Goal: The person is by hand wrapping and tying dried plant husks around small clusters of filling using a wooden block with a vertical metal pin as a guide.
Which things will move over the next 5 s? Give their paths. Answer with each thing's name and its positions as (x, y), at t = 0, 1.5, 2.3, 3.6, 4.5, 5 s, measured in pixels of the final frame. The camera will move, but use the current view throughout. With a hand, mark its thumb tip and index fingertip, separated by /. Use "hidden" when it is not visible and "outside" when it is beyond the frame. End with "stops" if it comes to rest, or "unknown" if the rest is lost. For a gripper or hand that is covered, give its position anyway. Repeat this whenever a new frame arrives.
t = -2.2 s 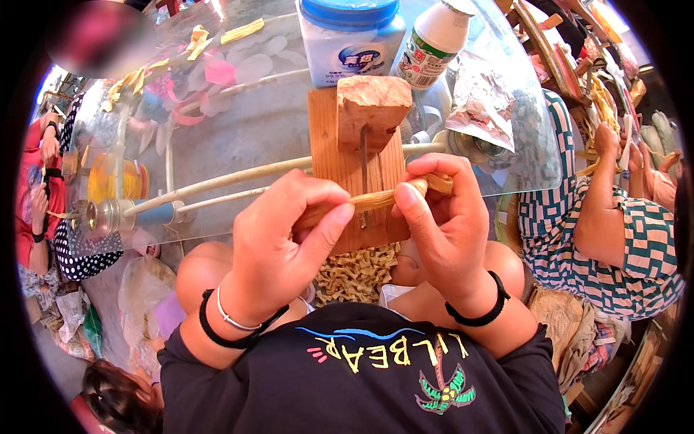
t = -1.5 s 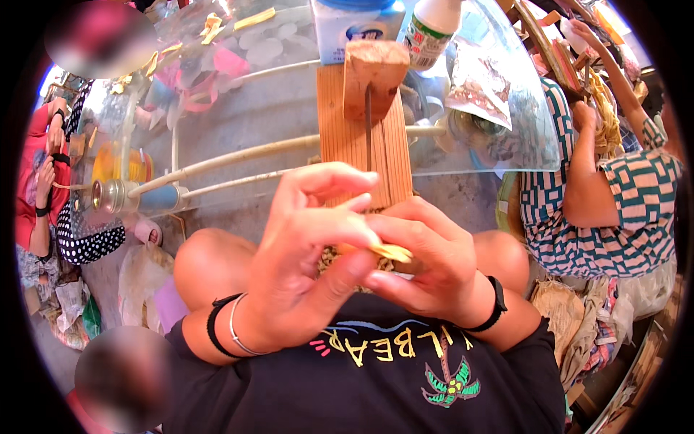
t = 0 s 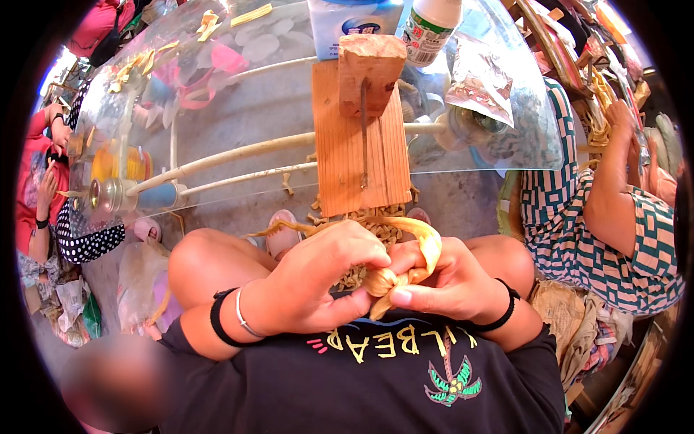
long yellow dried husk strip: (418, 252) (402, 255) (363, 224) (388, 282) (432, 280) (402, 289)
left hand: (371, 289)/(384, 260) (382, 292)/(397, 273) (361, 239)/(358, 199) (368, 296)/(366, 266) (366, 287)/(375, 261) (384, 293)/(381, 282)
right hand: (394, 300)/(379, 290) (446, 207)/(439, 247) (404, 208)/(403, 194) (407, 287)/(405, 277) (389, 293)/(391, 276) (395, 280)/(401, 266)

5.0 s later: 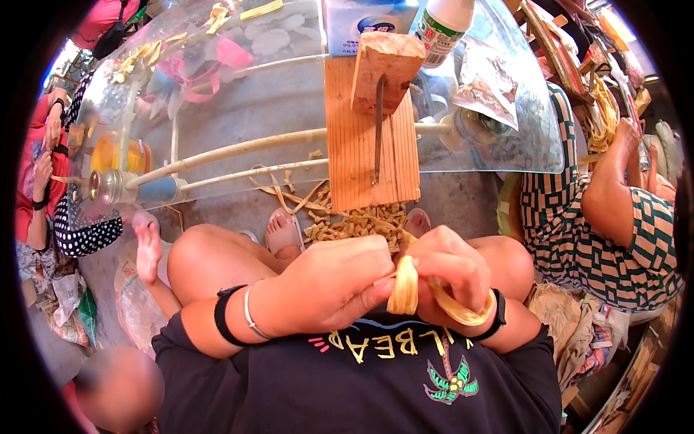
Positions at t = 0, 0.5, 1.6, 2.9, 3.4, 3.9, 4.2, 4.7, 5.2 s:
long yellow dried husk strip: (410, 284) (403, 262) (417, 242) (391, 279) (417, 246) (452, 260) (451, 253) (431, 254) (443, 245)
left hand: (391, 289)/(388, 277) (375, 292)/(385, 249) (380, 282)/(384, 218) (362, 239)/(362, 208) (397, 281)/(400, 254) (386, 269)/(395, 248) (388, 267)/(401, 247) (365, 287)/(353, 274) (377, 281)/(403, 256)
right hand: (402, 275)/(410, 260) (404, 255)/(405, 265) (388, 264)/(404, 217) (539, 217)/(495, 242) (402, 266)/(381, 293) (407, 290)/(408, 266) (396, 242)/(408, 225) (432, 246)/(427, 238) (396, 259)/(407, 265)

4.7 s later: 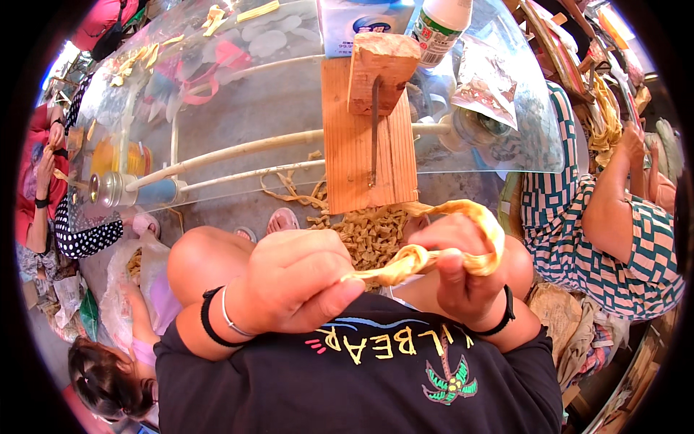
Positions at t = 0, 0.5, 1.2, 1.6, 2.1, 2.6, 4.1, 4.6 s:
long yellow dried husk strip: (423, 260) (436, 252) (387, 262) (364, 161) (343, 173) (412, 255) (427, 280) (419, 271)
left hand: (356, 293)/(345, 280) (369, 287)/(395, 263) (368, 293)/(359, 249) (341, 180)/(322, 167) (317, 180)/(317, 161) (367, 252)/(366, 213) (399, 286)/(394, 251) (361, 298)/(350, 282)
right hand: (425, 253)/(420, 244) (388, 265)/(400, 271) (393, 304)/(378, 216) (400, 165)/(419, 138) (393, 224)/(398, 190) (526, 206)/(481, 202) (395, 272)/(409, 257) (454, 261)/(429, 232)

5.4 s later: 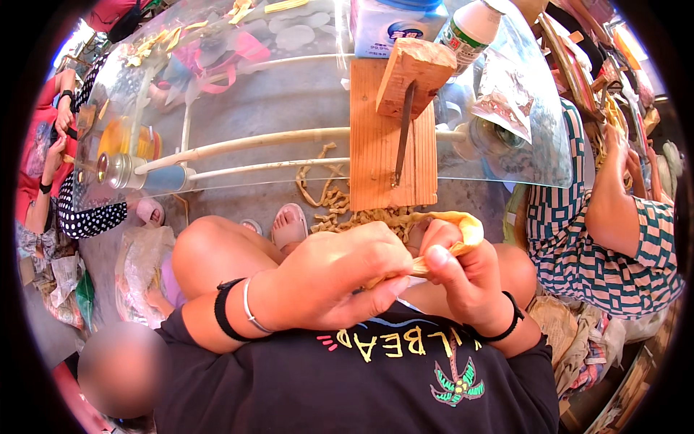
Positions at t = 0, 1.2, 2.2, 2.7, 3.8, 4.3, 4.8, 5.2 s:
long yellow dried husk strip: (434, 252) (398, 144) (423, 287) (456, 240) (462, 267) (452, 238) (450, 244) (440, 253)
left hand: (388, 277)/(411, 265) (377, 144)/(373, 137) (430, 275)/(433, 215) (408, 245)/(405, 232) (424, 260)/(430, 233) (408, 277)/(403, 243) (398, 257)/(412, 241) (397, 285)/(407, 265)
right hand: (429, 251)/(434, 271) (421, 146)/(432, 138) (401, 337)/(403, 344) (438, 237)/(408, 235) (430, 255)/(452, 243) (457, 234)/(451, 219) (421, 263)/(435, 290) (413, 263)/(437, 289)

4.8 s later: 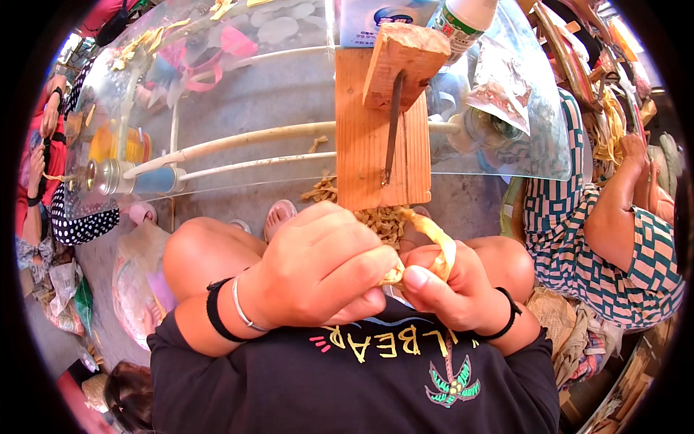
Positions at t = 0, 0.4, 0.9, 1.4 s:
long yellow dried husk strip: (434, 255) (424, 264) (363, 271) (384, 211)
left hand: (377, 269)/(391, 255) (377, 297)/(386, 278) (346, 267)/(335, 232) (360, 239)/(349, 212)
right hand: (402, 276)/(419, 301) (394, 274)/(421, 300) (377, 271)/(394, 307) (406, 214)/(418, 185)

